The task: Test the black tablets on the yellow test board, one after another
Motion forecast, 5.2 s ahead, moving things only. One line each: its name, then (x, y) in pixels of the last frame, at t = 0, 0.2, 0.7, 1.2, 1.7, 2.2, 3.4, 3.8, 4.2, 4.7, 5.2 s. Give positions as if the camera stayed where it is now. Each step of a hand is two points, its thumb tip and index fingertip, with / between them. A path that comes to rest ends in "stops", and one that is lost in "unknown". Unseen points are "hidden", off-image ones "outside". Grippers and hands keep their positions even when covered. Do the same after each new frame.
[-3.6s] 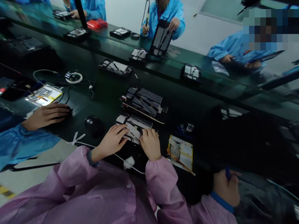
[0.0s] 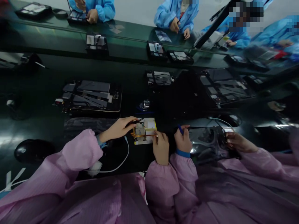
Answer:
orange and black ribbon cable: (143, 135) (143, 134) (142, 139) (139, 133) (140, 133) (139, 137) (134, 135) stops
left hand: (136, 125)/(139, 122) (137, 125)/(139, 123) (135, 124)/(139, 119) (132, 126)/(137, 122) (133, 127)/(137, 123) (133, 129)/(139, 127) (126, 130)/(130, 129) (126, 130)/(130, 128) (127, 131)/(131, 128) (129, 131)/(131, 130) (132, 130)/(132, 131)
right hand: (181, 131)/(169, 125) (157, 134)/(154, 131) (149, 134)/(147, 130) (191, 131)/(179, 119) (188, 132)/(179, 120) (144, 139)/(141, 139) (137, 130)/(137, 131) (138, 130)/(137, 131) (143, 130)/(144, 125) (187, 129)/(184, 121) (189, 130)/(184, 123)

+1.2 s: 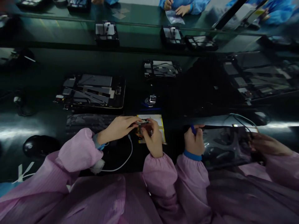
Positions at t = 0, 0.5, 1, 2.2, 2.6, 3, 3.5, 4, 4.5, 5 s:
left hand: (136, 124)/(142, 121) (137, 127)/(141, 122) (137, 127)/(144, 125) (129, 128)/(134, 127) (129, 128)/(134, 126) (130, 129)/(135, 127) (133, 129)/(136, 128) (136, 129)/(136, 129) (135, 129)/(136, 129) (132, 128)/(138, 125)
right hand: (205, 132)/(191, 117) (202, 132)/(191, 118) (149, 139)/(146, 138) (142, 128)/(141, 130) (143, 129)/(142, 130) (148, 129)/(149, 123) (200, 129)/(196, 119) (202, 130)/(197, 121) (152, 133)/(147, 126) (173, 130)/(165, 124)

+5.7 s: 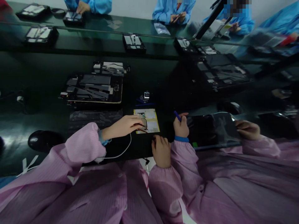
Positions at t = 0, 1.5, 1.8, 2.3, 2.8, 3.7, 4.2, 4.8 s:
orange and black ribbon cable: (142, 129) (129, 115) (128, 119) (129, 121) (128, 120) (128, 121) stops
left hand: (142, 126)/(144, 126) (123, 120)/(125, 121) (123, 120)/(126, 122) (124, 122)/(127, 122) (124, 120)/(127, 120) (124, 122)/(126, 122) (125, 123)/(126, 125) (124, 124)/(126, 126)

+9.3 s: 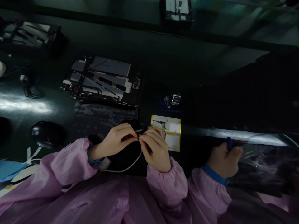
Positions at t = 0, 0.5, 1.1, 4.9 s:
black tablet: (105, 123) (105, 123) (105, 123) (100, 139)
orange and black ribbon cable: (140, 138) (140, 137) (139, 138) (153, 139)
left hand: (137, 137)/(136, 139) (136, 136)/(136, 139) (136, 136)/(136, 137) (70, 122)/(88, 121)
right hand: (142, 140)/(138, 142) (142, 141)/(137, 141) (141, 141)/(136, 142) (175, 130)/(170, 127)

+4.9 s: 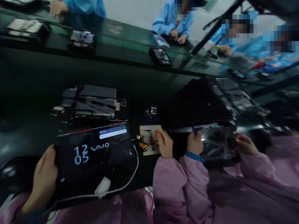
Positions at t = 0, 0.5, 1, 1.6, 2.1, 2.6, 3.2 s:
black tablet: (95, 159) (97, 149) (96, 145) (94, 142) (94, 142) (94, 142) (92, 145)
left hand: (59, 148)/(79, 144) (54, 137)/(63, 134) (50, 136)/(64, 136) (47, 134)/(67, 135) (50, 133)/(66, 136) (51, 133)/(67, 135) (44, 135)/(66, 134)
right hand: (158, 133)/(154, 132) (109, 178)/(102, 168) (116, 161)/(111, 149) (80, 182)/(76, 167) (96, 170)/(95, 159) (92, 175)/(88, 164) (98, 165)/(93, 154)

